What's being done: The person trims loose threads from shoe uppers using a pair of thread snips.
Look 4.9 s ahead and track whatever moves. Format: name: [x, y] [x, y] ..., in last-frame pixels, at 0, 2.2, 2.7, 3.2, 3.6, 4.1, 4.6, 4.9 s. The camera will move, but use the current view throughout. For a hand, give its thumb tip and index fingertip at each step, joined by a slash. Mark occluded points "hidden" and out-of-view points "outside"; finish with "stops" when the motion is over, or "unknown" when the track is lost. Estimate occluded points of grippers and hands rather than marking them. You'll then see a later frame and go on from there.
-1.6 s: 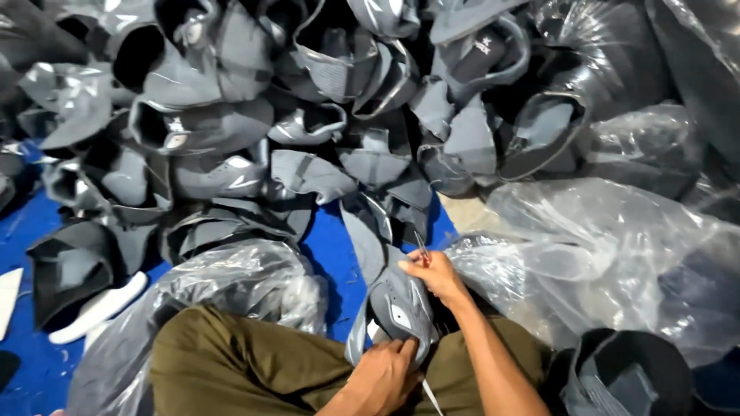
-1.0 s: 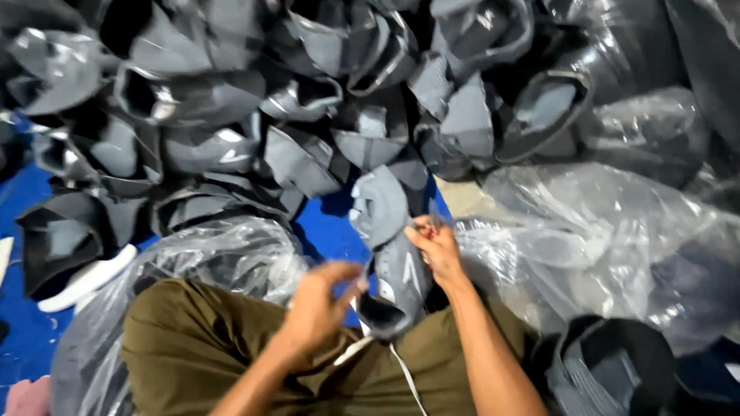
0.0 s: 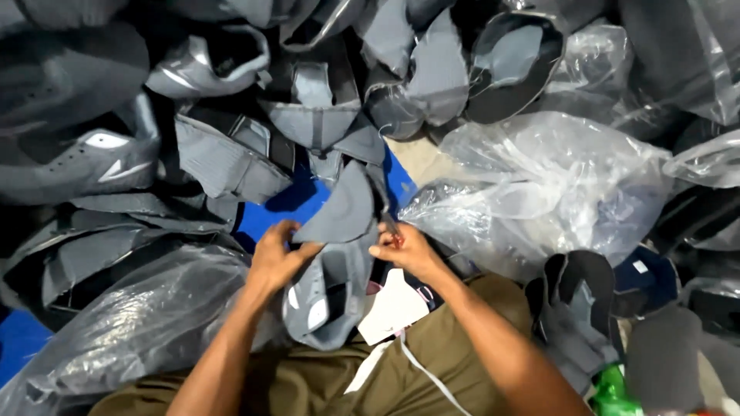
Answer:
red-handled thread snips: [393, 235] hidden hidden hidden hidden [400, 185] [364, 205] [369, 214]
gray shoe upper with white markings: [328, 289] hidden hidden hidden [370, 257] [332, 234] [331, 249] [327, 245]
gray knit shoe upper: [342, 210] hidden [333, 182] [334, 159] [312, 153] [283, 110] [305, 124] [298, 118]

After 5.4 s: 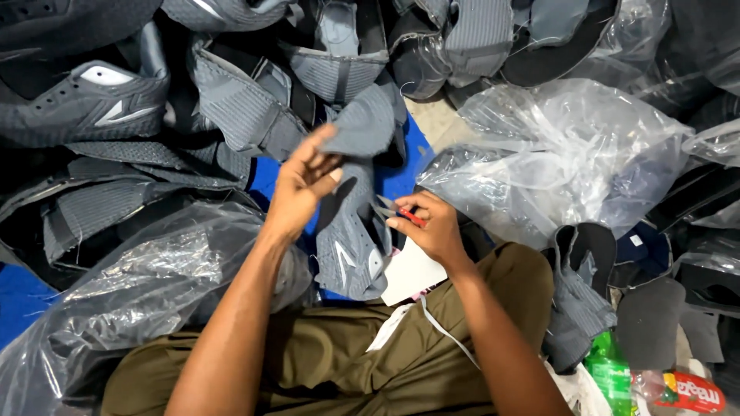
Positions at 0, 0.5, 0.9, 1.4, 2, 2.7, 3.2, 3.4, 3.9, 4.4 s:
red-handled thread snips: [401, 211] [390, 211] [444, 203] [428, 209] [402, 221] [426, 210] [422, 204] [413, 210] [405, 219] [412, 236]
gray shoe upper with white markings: [351, 237] [354, 224] [391, 196] [359, 203] [365, 198] [383, 191] [385, 189] [379, 195] [378, 202] [376, 205]
gray knit shoe upper: [361, 124] [338, 113] [309, 152] [309, 152] [309, 152] [302, 187] [320, 192] [303, 204] [305, 204] [312, 202]
left hand: [338, 177]/[328, 131] [309, 154]/[270, 106] [337, 184]/[302, 161] [348, 192]/[350, 187] [350, 192]/[355, 181] [334, 192]/[334, 207] [367, 228]/[352, 203] [368, 225]/[362, 211] [348, 201]/[343, 197] [348, 201]/[343, 192]
right hand: [390, 224]/[397, 207] [385, 221]/[389, 205] [426, 201]/[434, 190] [407, 211]/[417, 194] [388, 223]/[394, 207] [410, 213]/[423, 217] [405, 212]/[416, 215] [397, 221]/[395, 220] [387, 234]/[392, 235] [412, 246]/[411, 232]

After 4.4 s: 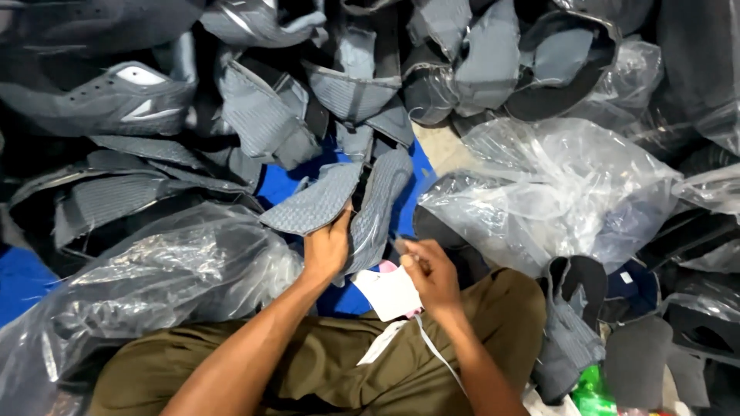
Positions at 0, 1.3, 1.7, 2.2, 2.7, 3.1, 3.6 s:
red-handled thread snips: [405, 248] [418, 224] [407, 224] [444, 215] [453, 225] [445, 213] [426, 226]
gray shoe upper with white markings: [373, 214] [372, 217] [368, 247] [380, 235] [383, 241] [384, 243] [380, 276]
gray knit shoe upper: [314, 202] [307, 198] [327, 193] [348, 153] [343, 155] [343, 155] [370, 176]
left hand: [348, 207]/[343, 198] [342, 199]/[345, 193] [349, 201]/[352, 204] [318, 170]/[318, 175] [350, 218]/[347, 208] [349, 241]/[356, 210] [350, 250]/[370, 216]
right hand: [403, 258]/[404, 244] [396, 222]/[415, 212] [388, 234]/[406, 212] [424, 229]/[429, 215] [434, 240]/[446, 235] [423, 227]/[426, 211] [410, 234]/[416, 233]

